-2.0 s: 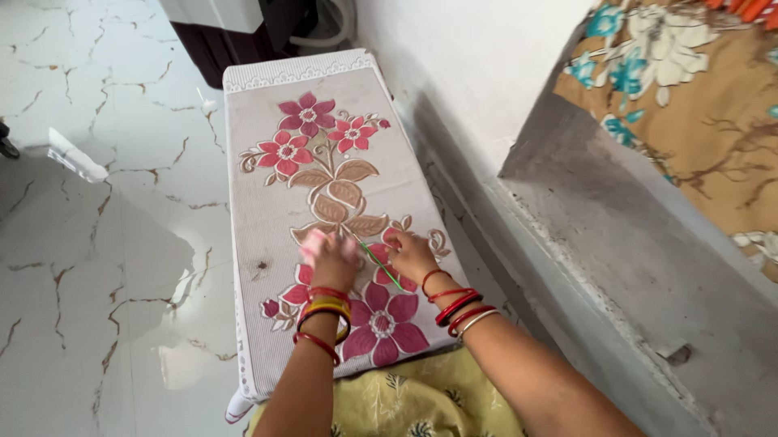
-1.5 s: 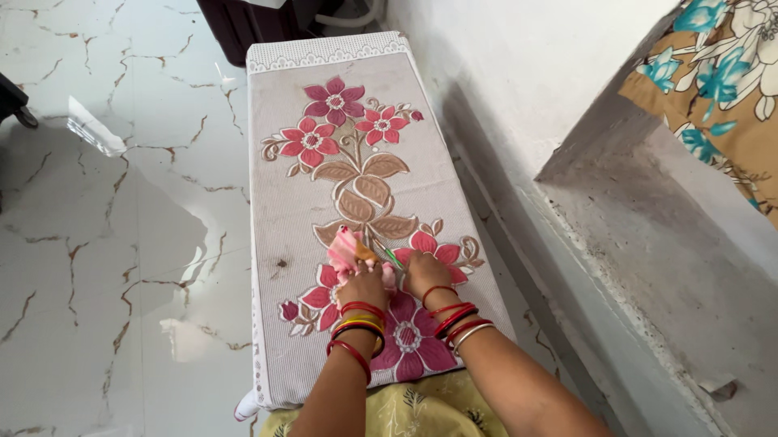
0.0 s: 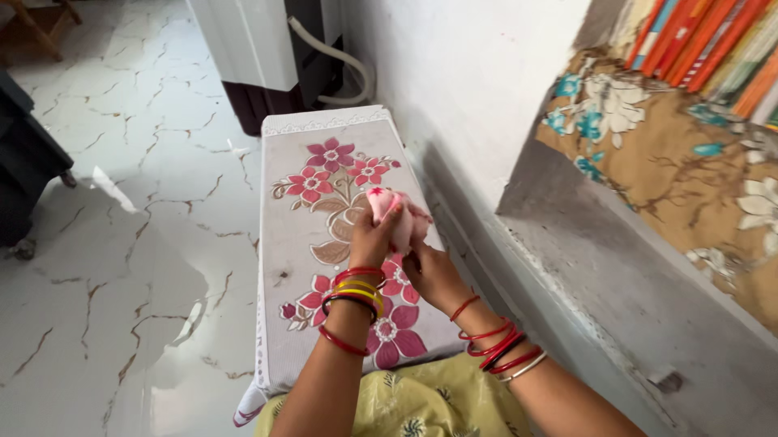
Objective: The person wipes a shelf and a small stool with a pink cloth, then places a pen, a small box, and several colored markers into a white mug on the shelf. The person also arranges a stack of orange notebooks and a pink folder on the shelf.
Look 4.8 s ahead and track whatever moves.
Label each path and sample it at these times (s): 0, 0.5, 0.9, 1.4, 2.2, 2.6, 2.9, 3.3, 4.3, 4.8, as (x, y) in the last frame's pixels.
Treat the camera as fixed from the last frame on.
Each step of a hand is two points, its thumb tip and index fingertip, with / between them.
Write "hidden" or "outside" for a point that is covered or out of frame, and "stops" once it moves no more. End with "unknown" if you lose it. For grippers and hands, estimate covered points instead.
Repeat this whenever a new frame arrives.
pink cloth: (399, 218) (442, 220) (412, 219) (459, 241) (468, 234) (467, 227) (469, 234) (475, 229) (510, 241) (532, 269)
green paintbrush: (396, 249) (425, 235) (461, 218) (475, 219) (489, 230) (491, 226) (497, 228) (502, 227) (519, 201) (573, 216)
left hand: (392, 207)/(392, 205) (419, 207)/(428, 223) (385, 190)/(380, 169) (451, 197)/(459, 187) (450, 171)/(466, 180) (449, 167)/(460, 166) (467, 174)/(471, 179) (464, 174)/(475, 173) (519, 205)/(511, 201) (557, 254)/(532, 200)
right hand: (404, 260)/(408, 248) (449, 249)/(441, 234) (477, 252)/(473, 237) (493, 251)/(483, 231) (503, 255)/(489, 233) (506, 256)/(497, 241) (510, 255)/(497, 242) (514, 254)/(501, 242) (537, 240)/(522, 232) (578, 203)/(567, 199)

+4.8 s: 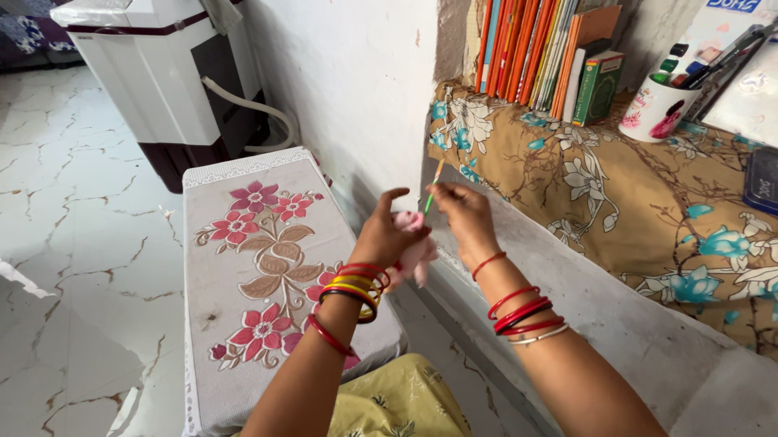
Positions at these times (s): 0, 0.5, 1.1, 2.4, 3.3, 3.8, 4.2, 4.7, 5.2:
pink cloth: (413, 248) (406, 259) (413, 180) (570, 160) (623, 155) (621, 153) (622, 154) (598, 152) (599, 149)
green paintbrush: (430, 198) (447, 192) (440, 201) (655, 125) (707, 49) (680, 64) (692, 68) stops
left hand: (427, 231)/(404, 193) (419, 235)/(407, 204) (406, 146)/(387, 137) (577, 151)/(571, 130) (628, 150)/(624, 149) (628, 151)/(627, 149) (629, 142)/(629, 151) (618, 169)/(625, 149) (618, 165)/(619, 159)
right hand: (435, 188)/(429, 188) (450, 193)/(441, 194) (451, 211)/(440, 201) (636, 173)/(632, 146) (729, 59)/(719, 54) (701, 64)/(695, 53) (688, 105)/(702, 78) (648, 176)/(675, 140) (648, 172)/(684, 134)

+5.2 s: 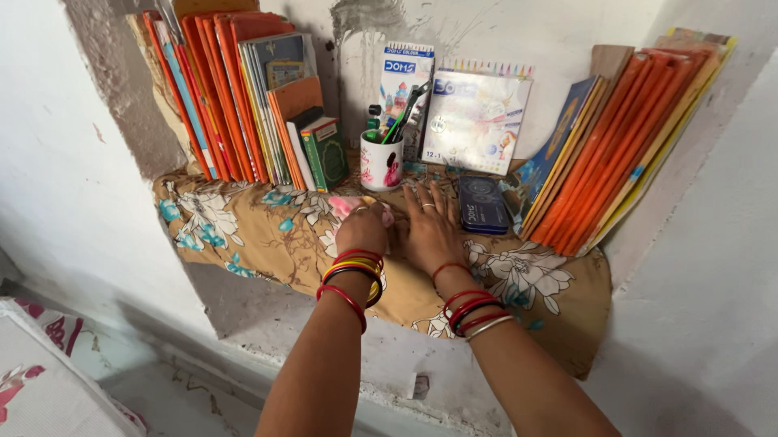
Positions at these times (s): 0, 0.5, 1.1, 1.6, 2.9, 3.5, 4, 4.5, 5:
pink cloth: (357, 211) (353, 210) (355, 209) (353, 210) (347, 216) (451, 224) (477, 216) stops
left hand: (377, 221)/(378, 214) (372, 218)/(374, 214) (373, 214)/(372, 216) (377, 220)/(375, 220) (388, 214)/(384, 214) (516, 203)/(510, 178) (545, 192)/(547, 150) (531, 206)/(533, 179) (541, 199)/(550, 167)
right hand: (398, 224)/(410, 184) (393, 220)/(403, 181) (389, 230)/(406, 186) (397, 227)/(406, 187) (449, 230)/(459, 191) (532, 232)/(563, 188) (536, 234)/(566, 192) (539, 240)/(564, 195) (545, 242)/(563, 194)

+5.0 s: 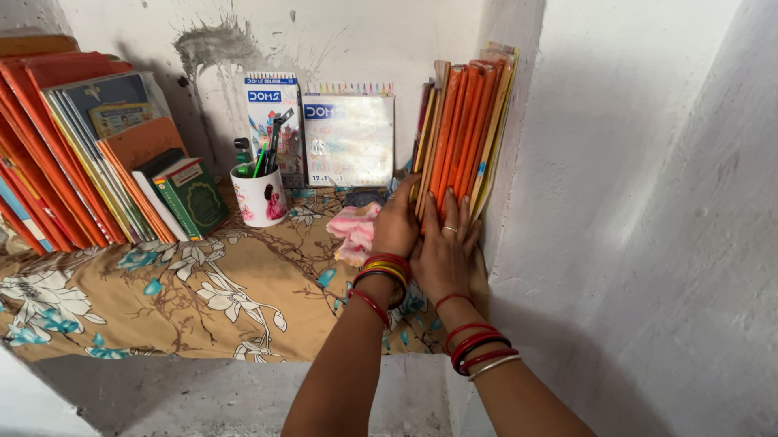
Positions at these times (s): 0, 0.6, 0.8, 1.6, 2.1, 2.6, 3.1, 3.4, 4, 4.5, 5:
left hand: (415, 202)/(416, 172) (417, 174)/(406, 162) (416, 175)/(412, 147) (424, 171)/(418, 165) (418, 172)/(398, 141) (411, 181)/(404, 184) (418, 198)/(413, 188) (415, 214)/(408, 196) (414, 185)/(406, 174) (428, 171)/(428, 166) (430, 169)/(424, 171)

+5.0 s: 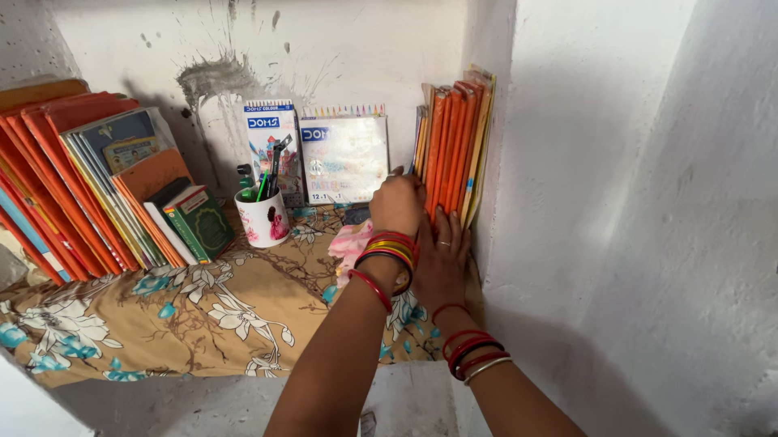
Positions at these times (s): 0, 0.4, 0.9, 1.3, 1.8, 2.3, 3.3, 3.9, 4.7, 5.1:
large brown notebook: (425, 152) (425, 152) (426, 149) (422, 161) (425, 185) (444, 234) (526, 242) (518, 228) (508, 192) (487, 196)
stack of orange notebooks: (450, 158) (450, 158) (450, 158) (450, 158) (450, 158) (450, 158) (455, 155) (449, 149) (438, 147) (435, 148)
bunch of thin blue and tan books: (418, 163) (420, 157) (411, 178) (411, 178) (411, 178) (411, 178) (426, 138) (423, 133) hidden hidden
left hand: (421, 183)/(415, 185) (425, 179)/(415, 181) (424, 193)/(412, 194) (418, 204)/(410, 211) (429, 238)/(421, 225) (424, 260)/(420, 239) (478, 201)/(420, 143) (472, 187)/(411, 126) (459, 187)/(398, 135) (457, 186)/(396, 135)
right hand: (417, 251)/(425, 214) (417, 250)/(424, 213) (414, 252)/(427, 214) (402, 256)/(424, 212) (402, 273)/(432, 222) (455, 306)/(473, 263) (514, 344)/(534, 311) (512, 330)/(533, 299) (508, 295)/(543, 259) (511, 289)/(535, 247)

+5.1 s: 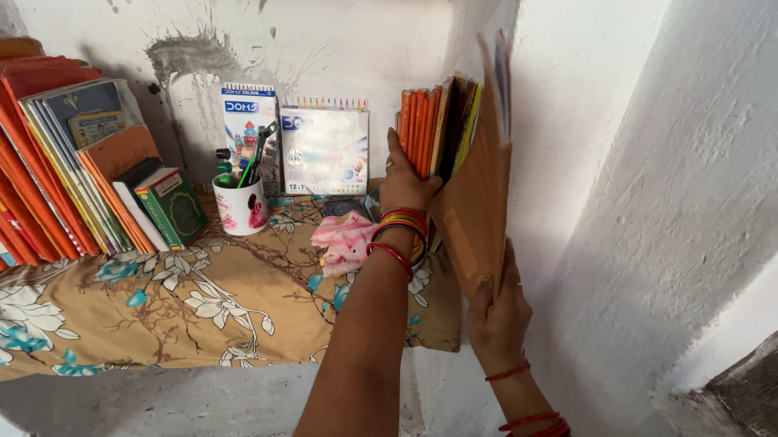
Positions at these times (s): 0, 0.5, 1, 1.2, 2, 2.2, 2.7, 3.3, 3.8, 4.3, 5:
large brown notebook: (477, 188) (460, 188) (463, 185) (473, 189) (451, 156) (445, 153) (463, 151) stops
stack of orange notebooks: (419, 143) (419, 144) (415, 144) (414, 144) (420, 141) (414, 143) (433, 152) (428, 159) (429, 162) (432, 157) (436, 148)
bunch of thin blue and tan books: hidden hidden hidden hidden hidden hidden (404, 145) (394, 167) (396, 170) (403, 147) (403, 142)
left hand: (437, 181)/(381, 129) (435, 182)/(383, 130) (434, 181)/(380, 131) (434, 181)/(380, 130) (436, 182)/(382, 131) (432, 184)/(380, 134) (439, 192)/(385, 144) (406, 225)/(378, 208) (405, 231)/(379, 211) (418, 178)/(411, 159) (434, 176)/(420, 179)
right hand: (489, 277)/(512, 239) (470, 273)/(488, 235) (458, 272)/(480, 241) (458, 274)/(485, 248) (435, 220)/(453, 187) (420, 209)/(446, 182) (432, 230)/(443, 197) (424, 236)/(418, 219) (417, 243)/(412, 217) (416, 242)/(428, 205) (403, 241)/(441, 199)

